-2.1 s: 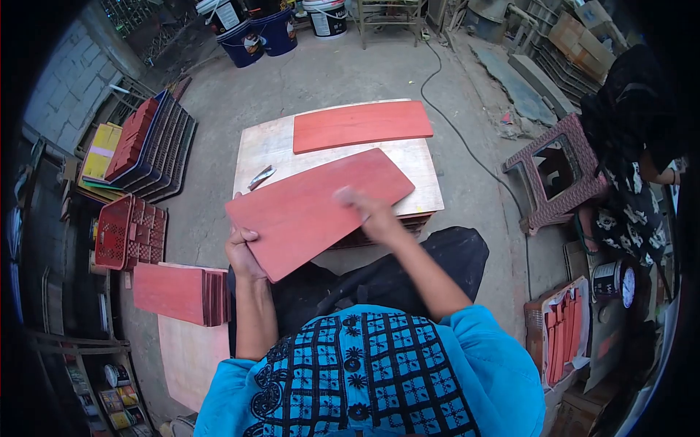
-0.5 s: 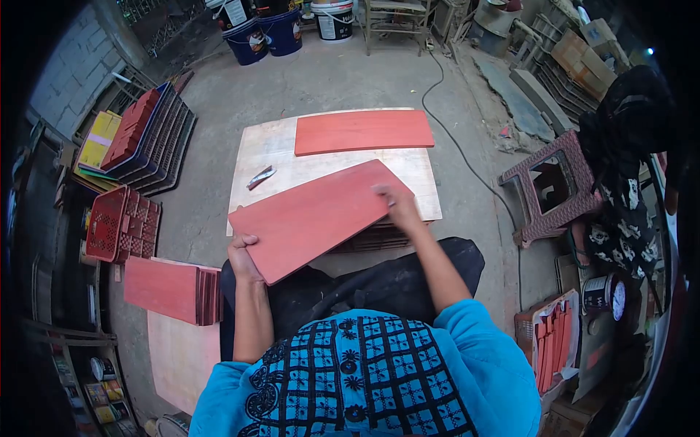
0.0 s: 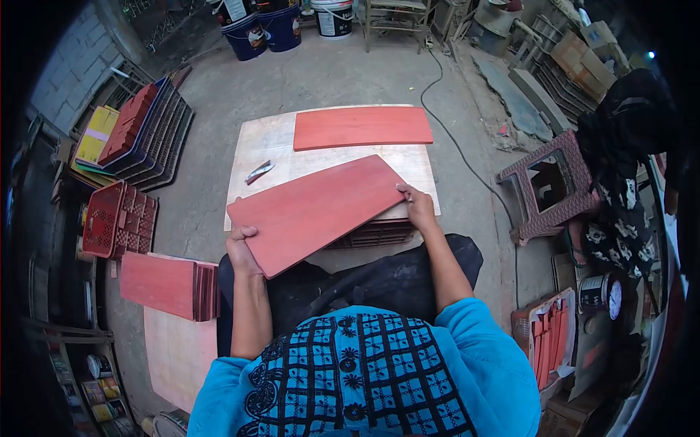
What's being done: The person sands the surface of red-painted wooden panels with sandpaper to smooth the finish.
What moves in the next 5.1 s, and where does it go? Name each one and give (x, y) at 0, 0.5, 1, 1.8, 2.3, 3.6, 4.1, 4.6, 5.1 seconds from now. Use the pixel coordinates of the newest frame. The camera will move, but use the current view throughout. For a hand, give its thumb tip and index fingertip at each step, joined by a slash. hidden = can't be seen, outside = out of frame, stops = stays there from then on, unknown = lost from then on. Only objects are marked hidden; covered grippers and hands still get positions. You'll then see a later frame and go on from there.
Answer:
red-painted wooden panel: (317, 211) (316, 209) (331, 210) (355, 244) (339, 218) (307, 219) (299, 219) stops
folded piece of sandpaper: (402, 190) (348, 215) (392, 173) hidden hidden (336, 193) (304, 200) (360, 175) (373, 170)
left hand: (250, 230)/(247, 200) (251, 224)/(249, 193) (277, 242)/(276, 198) (293, 295)/(341, 270) (253, 251)/(267, 228) (241, 242)/(248, 224) (235, 229)/(248, 218) stops
right hand: (409, 200)/(395, 190) (367, 223)/(347, 215) (390, 182)/(388, 170) (430, 219)/(427, 209) (422, 206)/(417, 193) (341, 199)/(330, 188) (310, 205)/(299, 196) (368, 180)/(356, 169) (377, 172)/(370, 165)

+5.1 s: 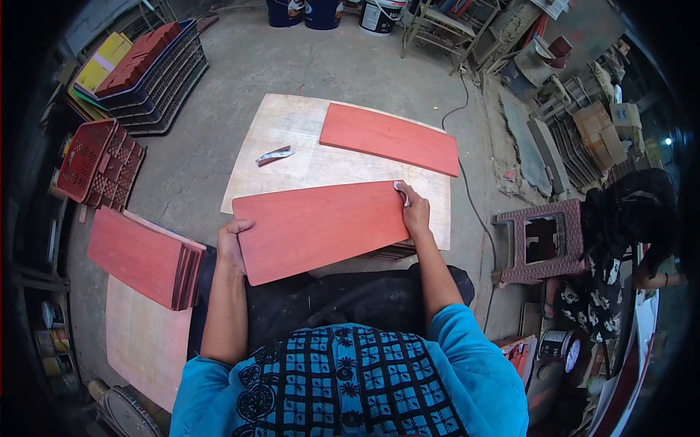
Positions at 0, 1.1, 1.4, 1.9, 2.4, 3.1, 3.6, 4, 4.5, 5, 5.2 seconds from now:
folded piece of sandpaper: (401, 191) (403, 187) (411, 210) (421, 191) (429, 249) (437, 235) (412, 235) (431, 204) (392, 195) (388, 192) (392, 186)
left hand: (248, 222)/(260, 212) (247, 217)/(256, 212) (248, 215)/(258, 211) (249, 216)/(257, 212) (246, 215)/(256, 210) (249, 215)/(259, 207) (248, 213)/(259, 205) (248, 214)/(259, 206) (250, 215)/(263, 209) (248, 217)/(263, 206) (249, 216)/(260, 196)
right hand: (404, 194)/(400, 185) (411, 196)/(401, 182) (418, 219)/(410, 203) (427, 197)/(417, 181) (432, 252)/(425, 241) (437, 232)/(435, 219) (419, 237)/(411, 228) (435, 201)/(435, 193) (396, 202)/(390, 186) (394, 198)/(385, 185) (404, 193)/(393, 176)

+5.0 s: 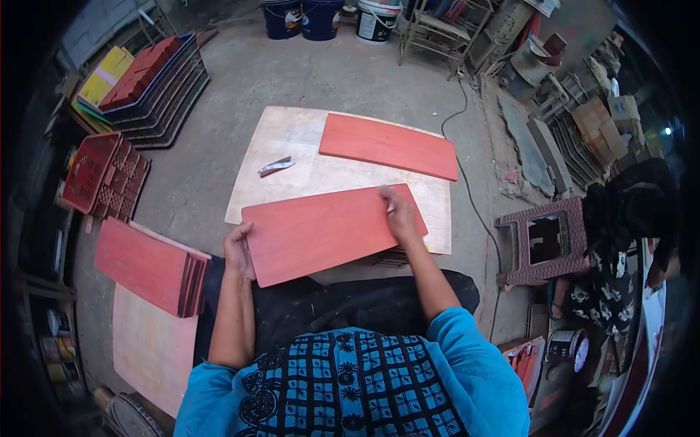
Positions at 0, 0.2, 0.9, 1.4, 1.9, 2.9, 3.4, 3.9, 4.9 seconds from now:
folded piece of sandpaper: (387, 198) (390, 193) (402, 188) (416, 218) (403, 238) (431, 233) (428, 239) (419, 242) (384, 245)
left hand: (250, 225)/(264, 214) (251, 224)/(262, 205) (261, 225)/(259, 200) (259, 221)/(259, 203) (259, 220)/(261, 203) (255, 214)/(264, 209) (257, 216)/(265, 209) (257, 217)/(264, 206) (255, 212)/(263, 203)
right hand: (393, 204)/(384, 191) (403, 199)/(391, 182) (409, 199)/(399, 179) (417, 221)/(409, 210) (409, 250)/(400, 234) (435, 249)/(437, 223) (430, 245)/(429, 225) (422, 258)/(417, 232) (390, 258)/(384, 240)

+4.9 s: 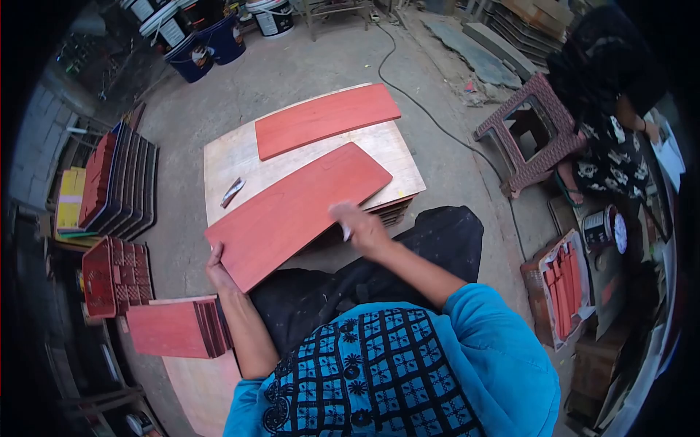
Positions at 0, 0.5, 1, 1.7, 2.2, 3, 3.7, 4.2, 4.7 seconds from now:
red-painted wooden panel: (296, 212) (269, 199) (272, 200) (271, 203) (279, 207) (284, 213) stops
folded piece of sandpaper: (341, 214) (390, 186) (402, 162) (393, 155) (368, 175) (389, 166) (366, 164) (344, 164) (321, 165)
left hand: (219, 242)/(225, 230) (203, 197)/(217, 182) (213, 205)/(225, 189) (222, 213)/(237, 201) (226, 218)/(236, 209) (220, 227)/(234, 217) stops
right hand: (354, 223)/(338, 209) (395, 189)/(377, 176) (405, 165)/(400, 153) (399, 147)/(399, 139) (373, 180)/(359, 171) (396, 163)/(390, 162) (368, 170)/(363, 161) (346, 171)/(339, 160) (328, 172)/(317, 165)

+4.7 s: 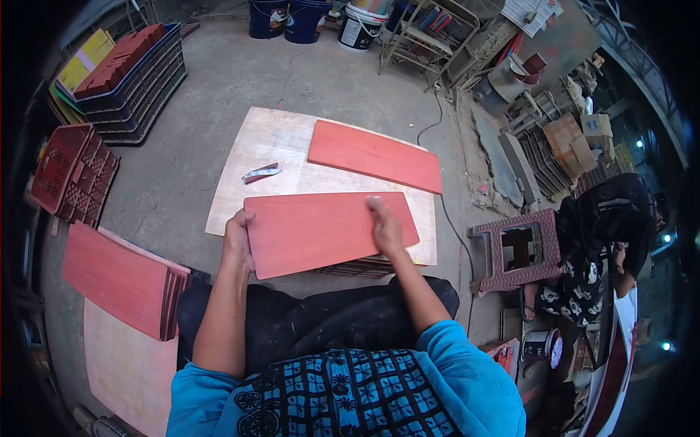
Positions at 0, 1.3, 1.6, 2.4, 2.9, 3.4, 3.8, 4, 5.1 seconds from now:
red-painted wooden panel: (328, 231) (330, 228) (329, 228) (339, 222) (339, 222) (335, 220) (329, 221) (327, 217) (344, 222)
folded piece of sandpaper: (374, 203) (379, 197) (406, 198) (352, 203) (371, 213) (406, 217) (410, 225) (364, 233) (399, 230)
left hand: (250, 211)/(266, 206) (249, 205)/(261, 196) (251, 205)/(264, 198) (270, 218)/(270, 187) (276, 220)/(283, 175) (276, 223)/(277, 175) (276, 223)/(276, 174) (276, 220)/(273, 172) (273, 223)/(273, 183)
right hand: (377, 212)/(371, 201) (381, 208)/(374, 192) (406, 201)/(402, 194) (370, 212)/(360, 200) (382, 225)/(370, 214) (407, 221)/(397, 213) (409, 232)/(403, 221) (381, 250)/(362, 237) (399, 240)/(396, 226)

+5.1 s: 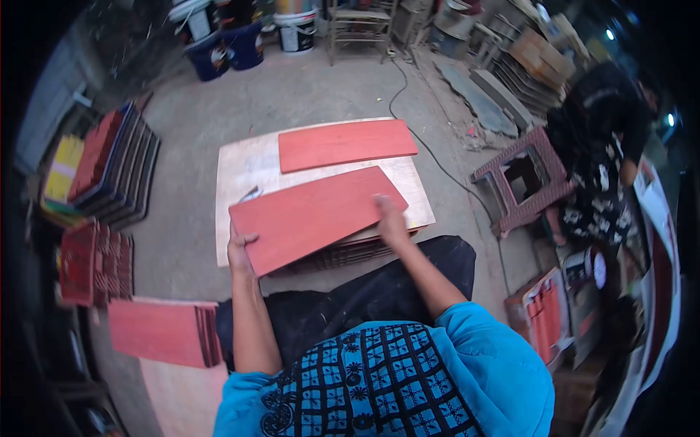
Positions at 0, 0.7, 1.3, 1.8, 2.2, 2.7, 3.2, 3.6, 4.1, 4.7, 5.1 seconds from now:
red-painted wooden panel: (316, 215) (320, 216) (331, 214) (338, 214) (362, 208) (365, 208) (378, 207) (343, 213) (327, 217) (305, 214) (287, 228)
folded piece of sandpaper: (381, 202) (380, 173) (386, 186) (448, 192) (455, 190) (455, 184) (460, 183) (451, 186) (403, 203) (354, 220) (356, 222)
left hand: (254, 238)/(247, 206) (251, 242)/(244, 240) (327, 219)/(319, 200) (346, 211)/(334, 191) (407, 215)/(409, 195) (393, 189)/(390, 172) (397, 229)/(400, 208) (331, 248)/(325, 226) (247, 258)/(250, 260) (247, 215)/(249, 192) (240, 229)/(244, 202)
right hand: (384, 212)/(376, 200) (381, 180)/(376, 171) (387, 195)/(380, 183) (450, 195)/(447, 184) (460, 191)/(455, 182) (460, 187)/(455, 178) (465, 184)/(460, 176) (456, 186)/(451, 178) (408, 211)/(400, 199) (371, 230)/(353, 219) (374, 232)/(352, 221)

